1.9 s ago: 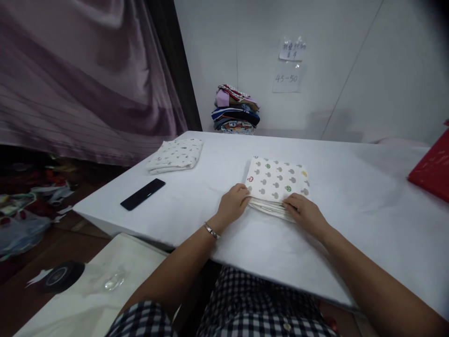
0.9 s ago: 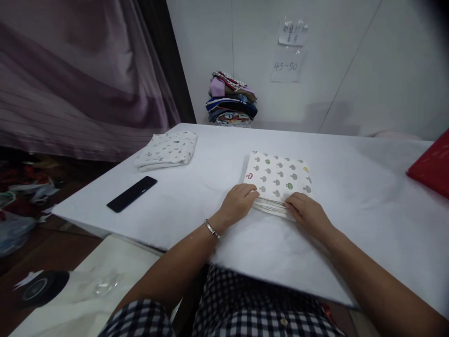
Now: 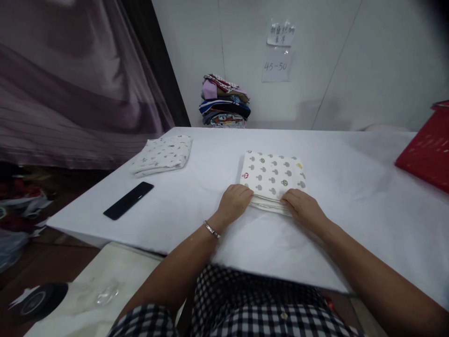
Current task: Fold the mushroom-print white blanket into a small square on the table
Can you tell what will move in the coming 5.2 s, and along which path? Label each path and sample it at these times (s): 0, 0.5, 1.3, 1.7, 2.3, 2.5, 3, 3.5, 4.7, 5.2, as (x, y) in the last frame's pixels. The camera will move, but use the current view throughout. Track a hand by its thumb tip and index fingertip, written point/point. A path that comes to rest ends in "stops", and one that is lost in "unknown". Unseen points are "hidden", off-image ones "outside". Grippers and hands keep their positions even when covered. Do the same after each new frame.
left hand: (251, 195)/(253, 197) (255, 201)/(255, 196) (253, 197)/(255, 198) (254, 199)/(255, 200) (251, 197)/(254, 196) (249, 194)/(251, 193) (248, 197)/(247, 198) (250, 199)/(248, 200) (245, 200)/(247, 198) (243, 195)/(242, 195)
right hand: (284, 200)/(282, 205) (282, 202)/(281, 205) (271, 197)/(273, 200) (271, 198)/(272, 200) (269, 201)/(271, 203) (269, 201)/(270, 201) (262, 191)/(265, 195) (260, 193)/(261, 194) (260, 199)/(254, 196) (261, 196)/(255, 190)

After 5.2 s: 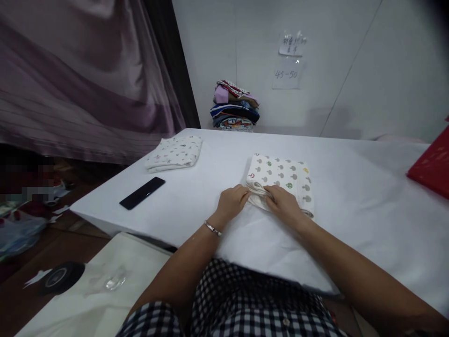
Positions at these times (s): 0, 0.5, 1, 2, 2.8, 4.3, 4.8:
left hand: (250, 194)/(249, 195) (252, 200)/(251, 204) (254, 202)/(255, 204) (248, 196)/(241, 196) (252, 198)/(242, 194) (253, 199)/(254, 198) (254, 198)/(255, 199)
right hand: (267, 197)/(262, 191) (267, 198)/(263, 192) (266, 199)/(265, 194) (266, 198)/(265, 195) (264, 200)/(262, 191) (280, 208)/(273, 201) (314, 207)/(312, 203)

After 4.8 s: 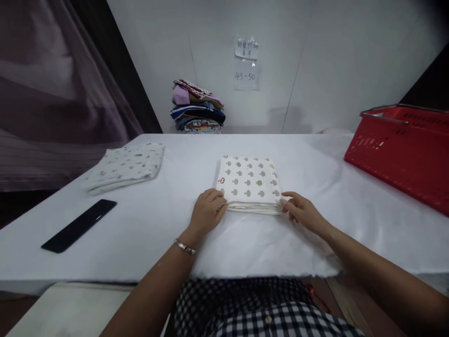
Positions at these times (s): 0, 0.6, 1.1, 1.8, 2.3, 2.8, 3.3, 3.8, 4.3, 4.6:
mushroom-print white blanket: (249, 183) (248, 185) (247, 186) (251, 189) (251, 190) (252, 175) (253, 171) stops
left hand: (225, 204)/(227, 204) (225, 206)/(225, 206) (224, 202)/(223, 208) (216, 201)/(214, 191) (218, 194)/(214, 183) (221, 164)/(215, 158) (226, 185)/(227, 187) (230, 185)/(230, 192) stops
right hand: (281, 201)/(280, 197) (277, 203)/(275, 193) (256, 179)/(253, 168) (256, 165)/(257, 157) (261, 168)/(264, 167) (274, 167)/(277, 167) (241, 188)/(240, 188) (240, 199)/(237, 192) stops

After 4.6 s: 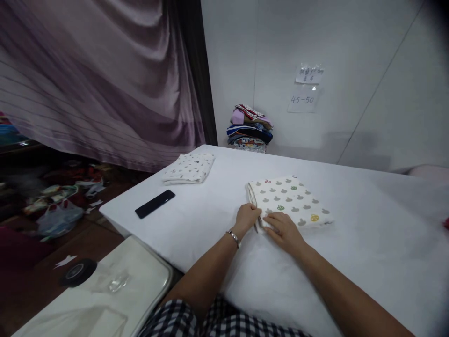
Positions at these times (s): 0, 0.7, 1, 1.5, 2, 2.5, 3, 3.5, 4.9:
left hand: (259, 211)/(258, 214) (260, 203)/(256, 207) (262, 199)/(255, 202) (261, 197)/(253, 199) (257, 199)/(255, 204) (257, 196)/(253, 201) (260, 200)/(252, 200) (260, 204)/(253, 202) (263, 225)/(272, 224)
right hand: (266, 227)/(261, 221) (266, 226)/(262, 222) (265, 225)/(262, 222) (266, 225)/(262, 222) (265, 226)/(262, 222) (264, 227)/(261, 221) (266, 228)/(260, 220) (327, 209)/(322, 197) (329, 221)/(325, 208)

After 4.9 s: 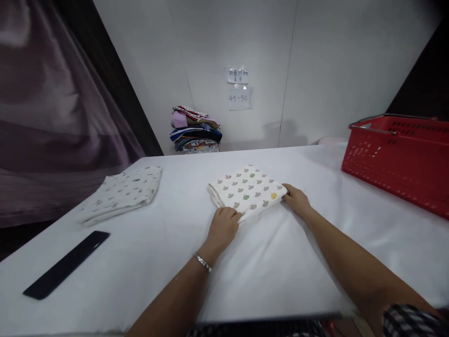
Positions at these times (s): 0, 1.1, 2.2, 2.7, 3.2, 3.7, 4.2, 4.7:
mushroom-print white blanket: (248, 192) (245, 195) stops
right hand: (285, 195)/(280, 185) (280, 187)/(278, 177) (216, 189)/(215, 182) (211, 191)/(211, 184) (231, 179)/(232, 172) (234, 178)/(236, 171) (244, 176)/(246, 169) (214, 189)/(212, 182)

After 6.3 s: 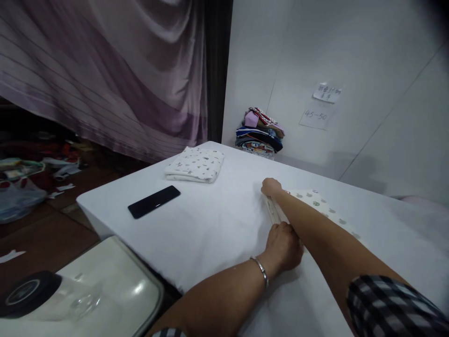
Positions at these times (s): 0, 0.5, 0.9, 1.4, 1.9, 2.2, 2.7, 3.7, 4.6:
mushroom-print white blanket: (306, 218) (305, 220) (308, 218) (308, 218) (310, 218) (311, 218) (312, 220) (317, 220) (313, 219)
left hand: (300, 242)/(298, 242) (299, 243)/(296, 244) (299, 243)/(295, 244) (302, 250)/(301, 251) (305, 247)/(300, 251) (291, 228)/(291, 233) (275, 217)/(276, 222) (272, 210)/(273, 213) (267, 189)/(268, 190)

